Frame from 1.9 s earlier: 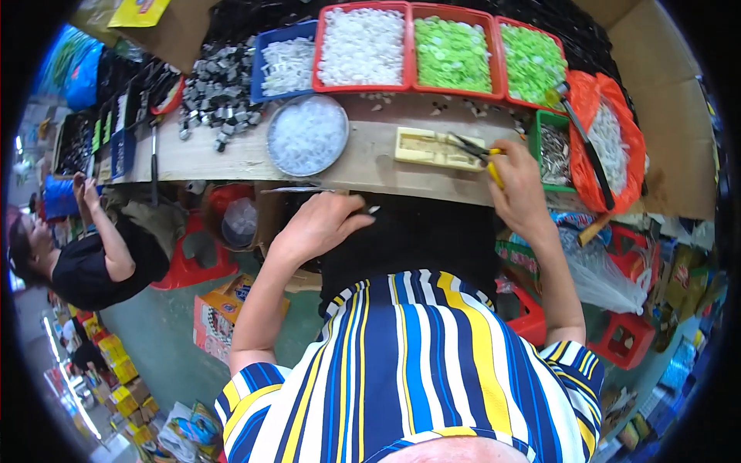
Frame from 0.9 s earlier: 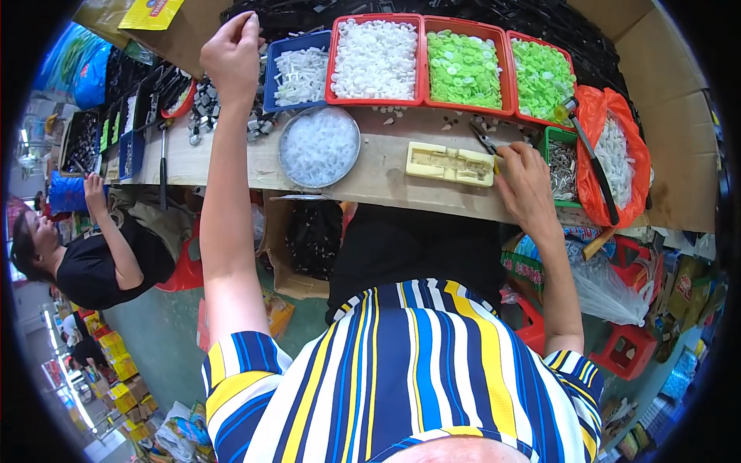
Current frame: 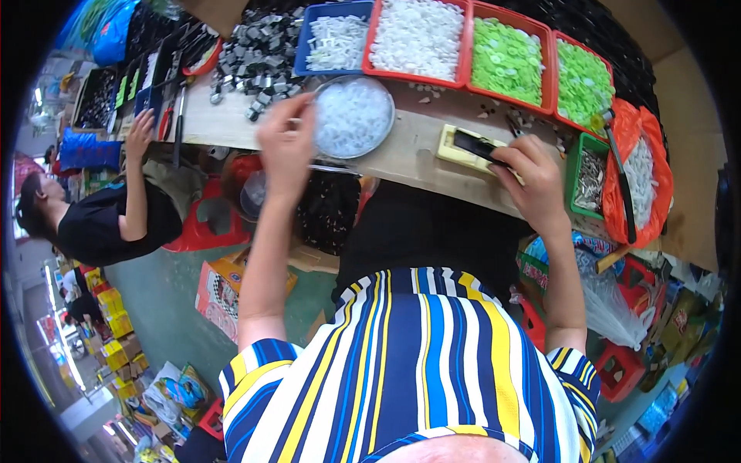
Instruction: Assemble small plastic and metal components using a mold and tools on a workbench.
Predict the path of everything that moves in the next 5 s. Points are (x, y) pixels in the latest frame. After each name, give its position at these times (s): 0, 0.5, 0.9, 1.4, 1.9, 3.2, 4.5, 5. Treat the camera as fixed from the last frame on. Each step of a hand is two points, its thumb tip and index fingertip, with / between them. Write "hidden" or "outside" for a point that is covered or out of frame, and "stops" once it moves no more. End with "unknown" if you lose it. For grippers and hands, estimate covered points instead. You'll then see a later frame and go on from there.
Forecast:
black plastic casing base: (482, 148) (473, 148) (468, 147) (475, 147) (462, 146) (488, 151) (480, 150) (480, 150)
small grey metal block: hidden (251, 111) (242, 114) (270, 113) (441, 144) (454, 144) stops
small white plastic gear: hidden hidden hidden hidden hidden hidden (420, 63) (479, 128)
left hand: (314, 109)/(314, 96) (256, 113)/(253, 101) (253, 116)/(245, 104) (263, 112)/(264, 97) (423, 144)/(424, 115) (442, 155)/(446, 132) (427, 55)/(427, 53) (468, 116)/(474, 119)
right hand: (497, 169)/(499, 158) (495, 169)/(490, 158) (494, 167)/(484, 153) (485, 161)/(489, 142) (444, 158)/(450, 134) (541, 158)/(548, 143) (563, 156)/(564, 154) (492, 137)/(497, 143)

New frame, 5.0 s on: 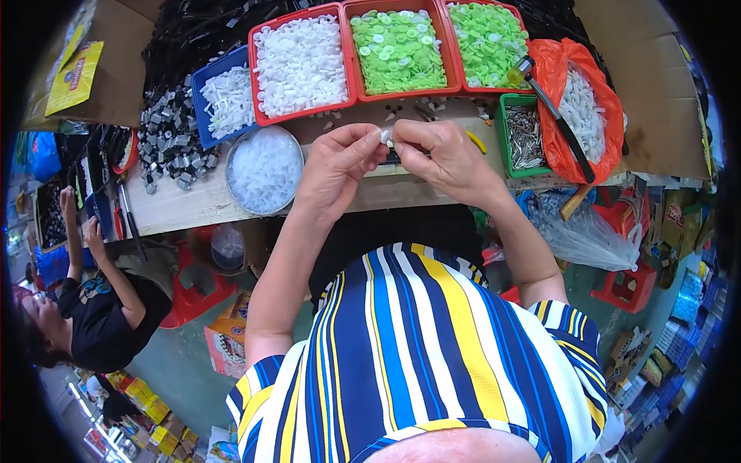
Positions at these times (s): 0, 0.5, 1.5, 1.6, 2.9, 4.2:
small white plastic gear: (386, 137) (391, 139) (381, 154) (382, 155) (385, 155) hidden
left hand: (369, 132)/(378, 130) (378, 139)/(383, 135) (382, 179)/(385, 162) (381, 179)/(384, 162) (384, 74)/(389, 65) (403, 120)/(401, 108)
right hand: (397, 147)/(406, 148) (403, 149)/(407, 146) (396, 153)/(399, 147) (396, 153)/(398, 147) (520, 138)/(522, 133) (525, 123)/(528, 119)

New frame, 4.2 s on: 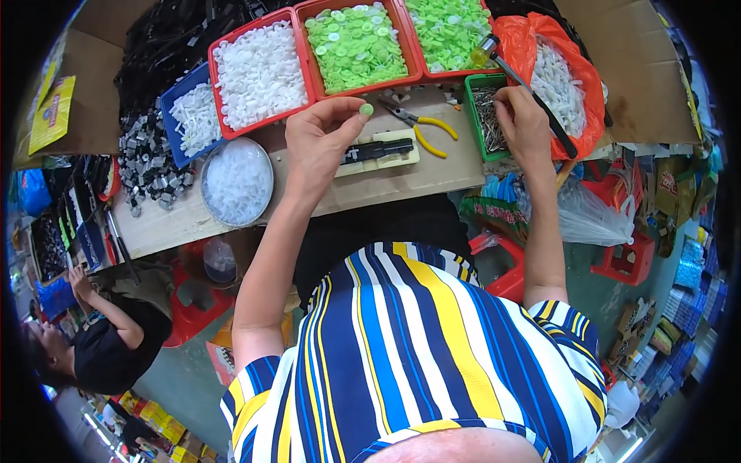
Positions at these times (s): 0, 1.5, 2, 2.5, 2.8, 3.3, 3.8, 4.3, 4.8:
green plastic gear: (366, 110) (392, 140) (368, 151) (361, 155) (360, 154) (360, 151) hidden hidden hidden
left hand: (365, 116)/(363, 104) (387, 152)/(387, 136) (369, 166)/(362, 144) (357, 177)/(360, 162) (356, 179)/(361, 163) (363, 172)/(364, 160) (406, 92)/(406, 83) (424, 44)/(412, 38) (419, 71)/(417, 63)
right hand: (497, 105)/(499, 99) (402, 141)/(403, 130) (378, 158)/(379, 149) (373, 158)/(373, 152) (372, 157)/(372, 152) (378, 155)/(374, 146) (497, 117)/(499, 112) (489, 117)/(490, 109) (489, 105)/(490, 101)

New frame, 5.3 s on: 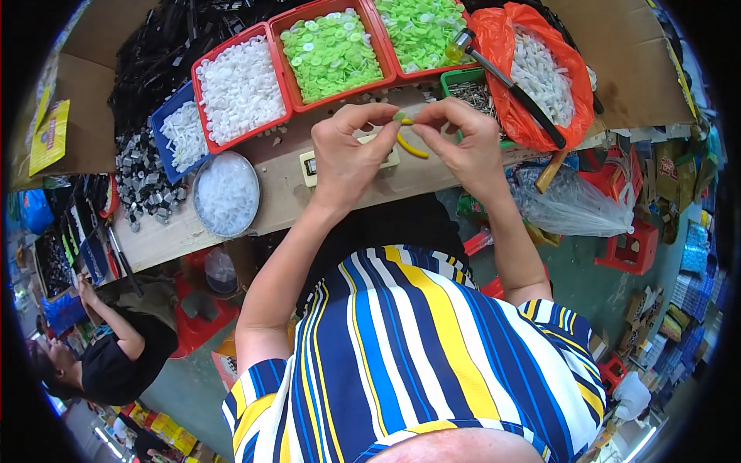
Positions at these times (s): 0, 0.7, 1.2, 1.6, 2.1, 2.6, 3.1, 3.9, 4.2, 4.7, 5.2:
green plastic gear: (399, 117) (398, 125) (390, 136) (378, 148) (359, 155) (352, 159) (342, 161) stops
left hand: (394, 124)/(393, 109) (392, 138)/(394, 128) (384, 150)/(384, 137) (386, 164)/(381, 137) (373, 168)/(367, 142) (352, 173)/(339, 146) (349, 183)/(351, 163) (344, 179)/(349, 160) (350, 182)/(348, 165) (245, 177)/(238, 167) (177, 180)/(173, 173)
right hand: (423, 128)/(424, 118) (402, 131)/(403, 123) (398, 138)/(398, 130) (391, 151)/(393, 141) (373, 157)/(376, 150) (366, 155)/(368, 150) (359, 157)/(358, 151) (362, 159)/(364, 155) (501, 67)/(497, 55) (534, 65)/(527, 50) (534, 70)/(523, 51)

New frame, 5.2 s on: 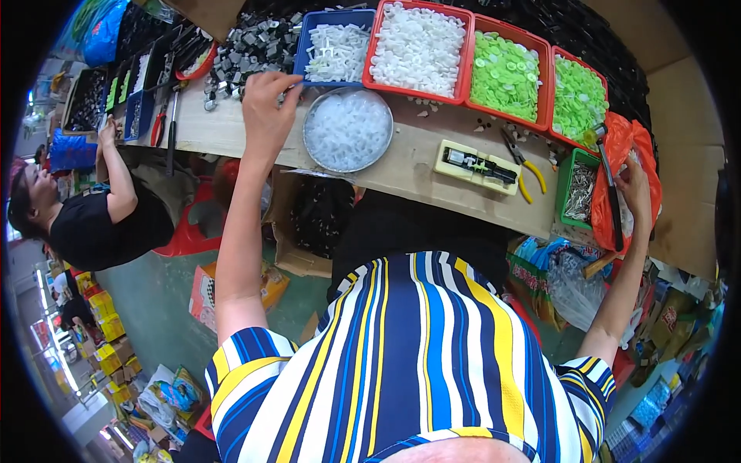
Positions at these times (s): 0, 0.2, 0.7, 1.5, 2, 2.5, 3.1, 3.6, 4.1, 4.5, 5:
long white plastic piece: hidden hidden hidden (524, 154) (521, 149) (522, 166) (468, 173) (474, 171) (481, 172) (499, 169) (499, 173)
small white plastic rod: hidden (315, 68) (313, 55) (320, 99) (325, 133) (343, 133) (443, 165) (457, 165) (467, 163) (485, 163) (484, 167)
left hand: (297, 86)/(297, 77) (316, 73)/(318, 64) (323, 56)/(320, 51) (300, 66)/(301, 60) (324, 133)/(323, 129) (340, 134)/(341, 125) (440, 161)/(442, 153) (446, 170)/(453, 153) (460, 165)/(458, 159) (467, 171)/(470, 155) (476, 170)/(483, 157)
right hand: (621, 179)/(622, 159) (622, 179)/(622, 167) (641, 176)/(642, 172) (531, 168)/(529, 146) (531, 158)/(531, 146) (517, 172)/(520, 160) (476, 188)/(480, 174) (483, 184)/(485, 168) (489, 193)/(495, 170) (507, 190)/(513, 170) (500, 188)/(506, 170)

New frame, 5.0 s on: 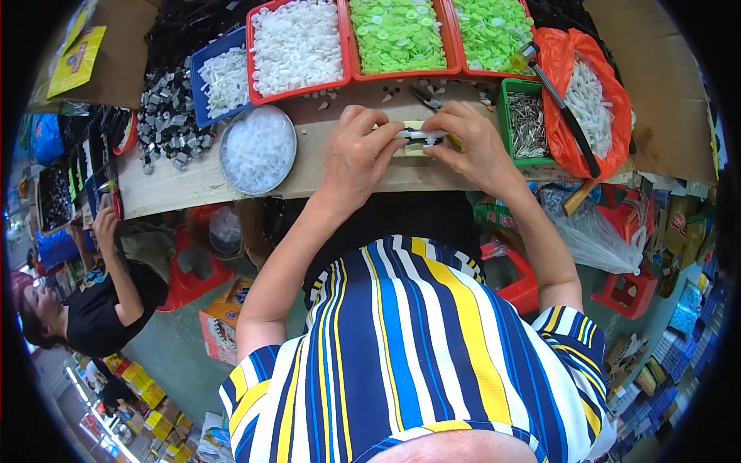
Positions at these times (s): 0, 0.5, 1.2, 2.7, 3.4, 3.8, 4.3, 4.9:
yellow-headed mallet with black handle: (563, 106) (563, 106) (563, 106) (563, 106) (558, 98) (559, 113) (498, 164) (467, 157)
black plastic casing cover: hidden hidden hidden (389, 132) (411, 134) (412, 133) (411, 133) (390, 133)
left hand: (397, 141)/(398, 125) (402, 144)/(406, 134) (401, 143)/(402, 133) (343, 151)/(341, 143) (388, 146)/(394, 133) (387, 145)/(396, 131) (393, 145)/(396, 133) (406, 169)/(409, 147)
right hand: (432, 151)/(432, 130) (434, 146)/(436, 132) outside (407, 144)/(397, 120) (549, 86)/(560, 85) (546, 102)/(551, 97) (467, 152)/(469, 125) (433, 143)/(422, 114)

